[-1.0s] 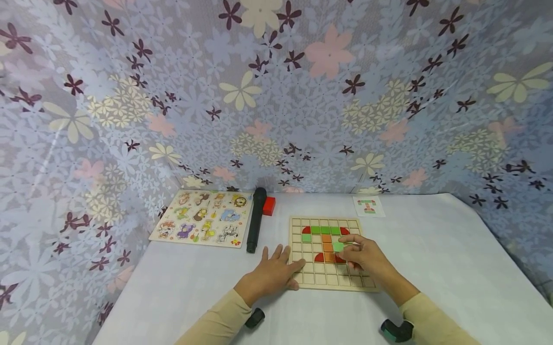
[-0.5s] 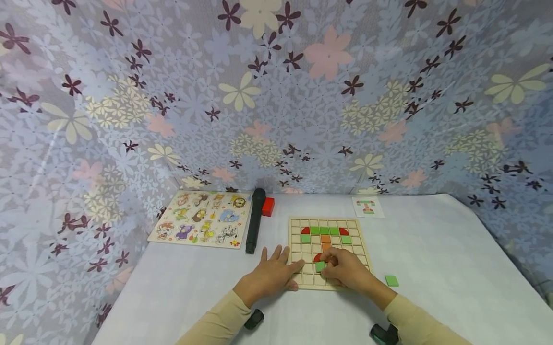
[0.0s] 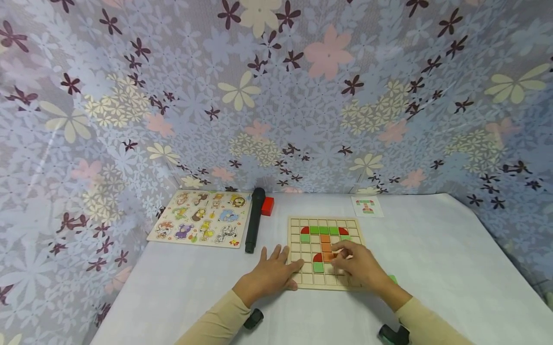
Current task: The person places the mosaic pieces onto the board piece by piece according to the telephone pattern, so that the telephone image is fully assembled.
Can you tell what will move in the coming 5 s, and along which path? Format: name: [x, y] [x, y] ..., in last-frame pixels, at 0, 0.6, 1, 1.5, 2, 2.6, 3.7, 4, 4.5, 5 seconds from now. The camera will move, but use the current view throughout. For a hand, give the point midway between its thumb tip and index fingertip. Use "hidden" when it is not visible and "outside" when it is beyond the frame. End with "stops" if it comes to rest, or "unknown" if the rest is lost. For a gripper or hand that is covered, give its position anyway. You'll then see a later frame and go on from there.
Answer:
green square mosaic tile: [393, 279] [393, 279] [391, 280] [392, 281] [400, 263] [388, 248] [337, 254] [331, 266] stops
right hand: [338, 254] [399, 254] [392, 271] [391, 272] [394, 261] [388, 243] [342, 253] [337, 265] [338, 268] [394, 270]

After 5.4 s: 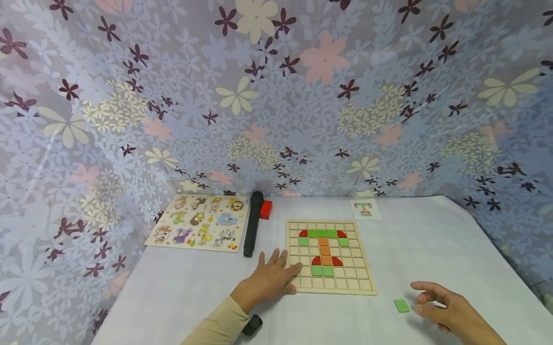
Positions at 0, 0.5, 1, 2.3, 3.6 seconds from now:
green square mosaic tile: [402, 306] [401, 305] [403, 304] [376, 252] [338, 270]
right hand: [415, 291] [401, 300] [403, 302] [378, 248] [343, 270]

